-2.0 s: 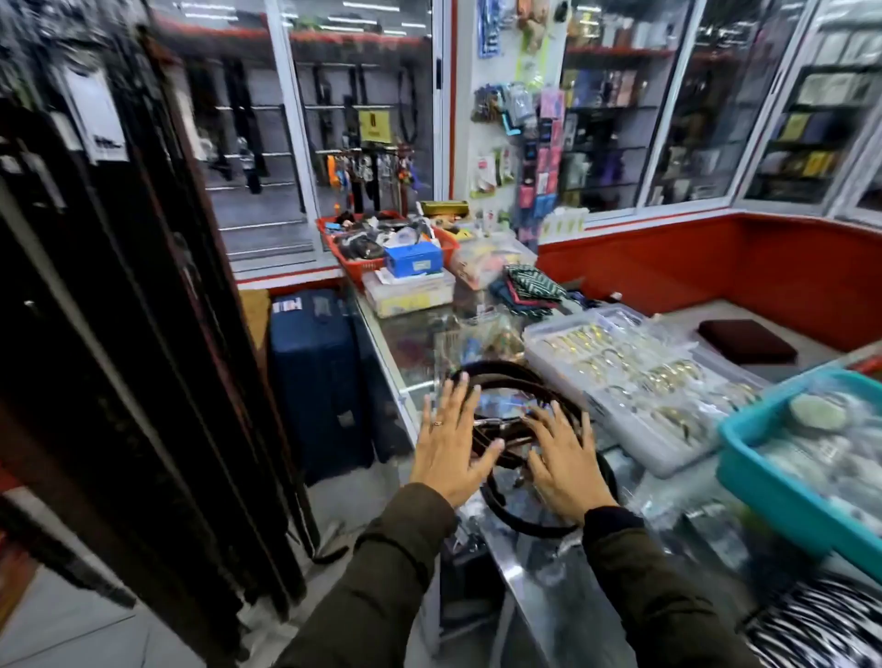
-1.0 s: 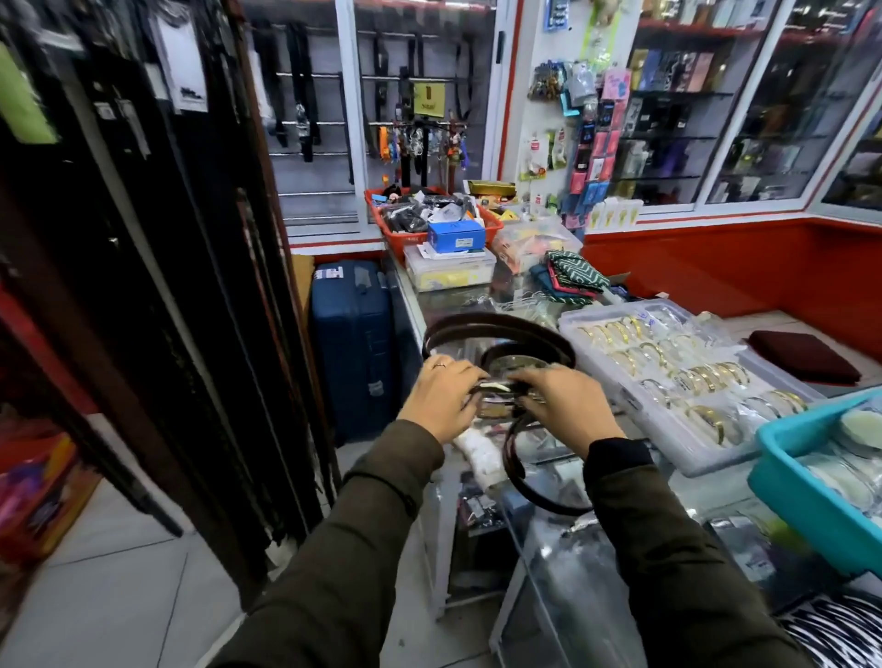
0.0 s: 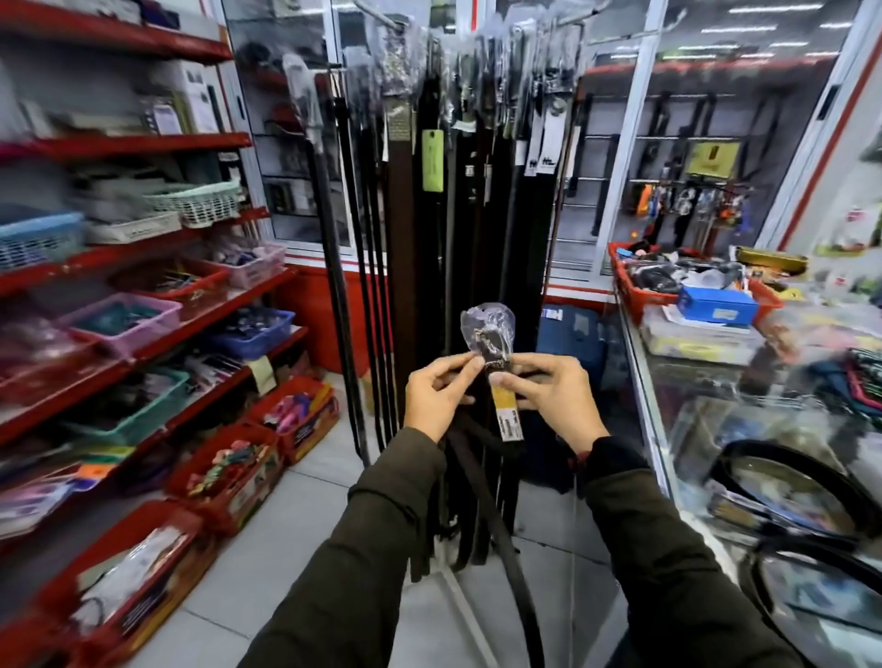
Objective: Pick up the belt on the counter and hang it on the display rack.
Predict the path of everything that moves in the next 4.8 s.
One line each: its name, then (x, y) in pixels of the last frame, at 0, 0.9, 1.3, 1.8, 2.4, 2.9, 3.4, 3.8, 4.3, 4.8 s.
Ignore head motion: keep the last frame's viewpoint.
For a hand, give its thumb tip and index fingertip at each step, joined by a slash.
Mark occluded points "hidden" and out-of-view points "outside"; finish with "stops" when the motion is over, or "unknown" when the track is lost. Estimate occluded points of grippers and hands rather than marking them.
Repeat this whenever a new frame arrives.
dark brown belt with yellow barcode tag: (475, 455) (395, 267) (376, 243) (389, 253) (388, 265) stops
dark belt with yellow and white tag: (819, 595) (819, 595) (819, 595) (819, 595) (819, 595) (819, 595) (819, 595) (878, 621) (741, 567) (610, 491)
left hand: (477, 363)/(478, 355) (366, 100)/(376, 97) (340, 41)/(346, 54) (361, 81)/(364, 90) (446, 221)/(434, 180) (593, 381)/(591, 344) (810, 610)/(797, 548) outside (692, 584)/(685, 577) (579, 451)/(579, 452)
right hand: (491, 376)/(497, 361) (387, 100)/(394, 84) (363, 45)/(371, 45) (385, 88)/(391, 81) (493, 210)/(509, 171) (632, 385)/(651, 351) outside/(876, 639) outside (741, 643)/(736, 623) (598, 468)/(596, 451)

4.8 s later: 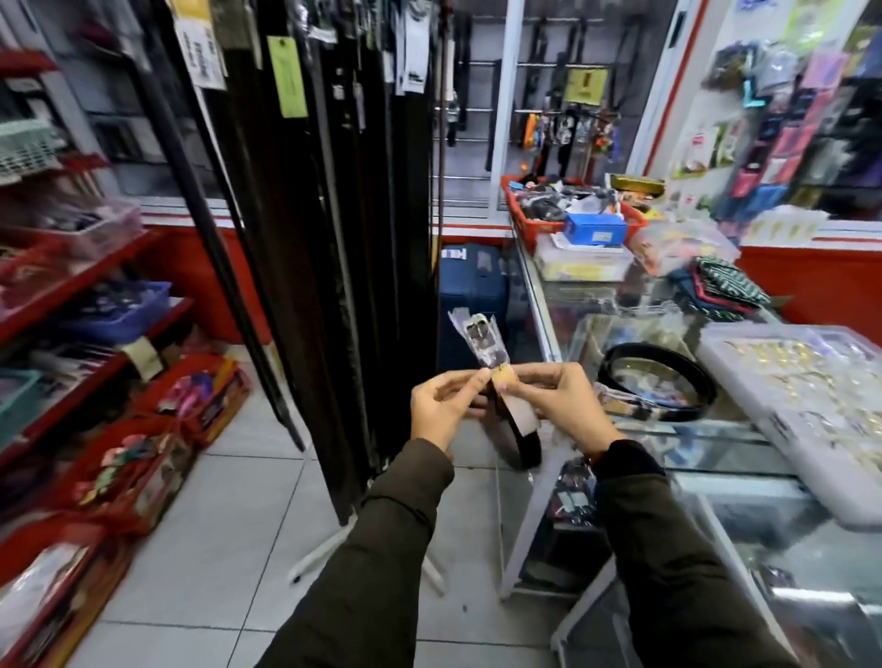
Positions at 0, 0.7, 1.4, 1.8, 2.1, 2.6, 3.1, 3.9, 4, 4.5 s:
dark belt with yellow and white tag: (507, 406) (430, 396) (264, 213) (221, 156) (233, 168) (268, 198) stops
black belt with wrapped silver buckle: (656, 381) (656, 381) (656, 381) (656, 381) (656, 381) (656, 381) (656, 381) (661, 375) (661, 374) (626, 380)
left hand: (483, 377)/(484, 378) (401, 328)/(405, 318) (197, 26)/(201, 18) outside outside (290, 123)/(259, 55) (473, 268)/(470, 225) (622, 404)/(630, 370) (615, 405)/(627, 375) (583, 396)/(588, 387)
right hand: (500, 389)/(497, 374) (424, 322)/(422, 311) (238, 43)/(229, 7) outside outside (328, 111)/(326, 76) (498, 267)/(503, 233) (649, 416)/(647, 411) (641, 415)/(643, 405) (614, 413)/(612, 400)

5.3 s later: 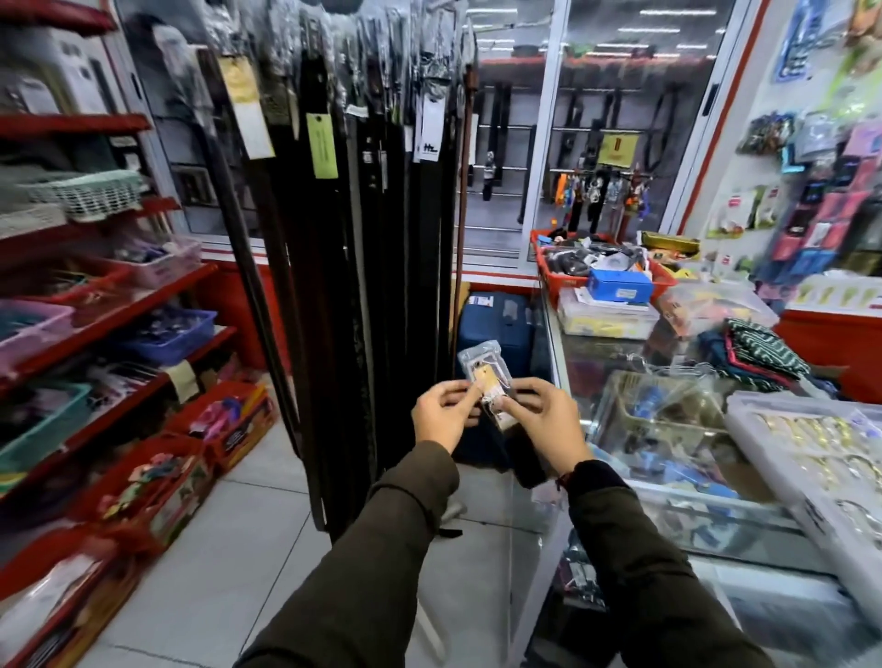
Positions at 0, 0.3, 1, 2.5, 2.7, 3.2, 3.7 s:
black belt with wrapped silver buckle: (507, 420) (481, 432) (450, 305) (443, 204) stops
left hand: (479, 386)/(471, 388) (467, 372)/(463, 368) (438, 201)/(435, 193) (448, 89)/(446, 31) (444, 113)/(439, 52) (403, 104)/(392, 35) (240, 90)/(211, 22)
right hand: (496, 404)/(503, 391) (481, 384)/(489, 382) (460, 222)/(463, 202) (485, 105)/(488, 54) (461, 113)/(467, 65) (439, 100)/(454, 48) (275, 97)/(265, 34)

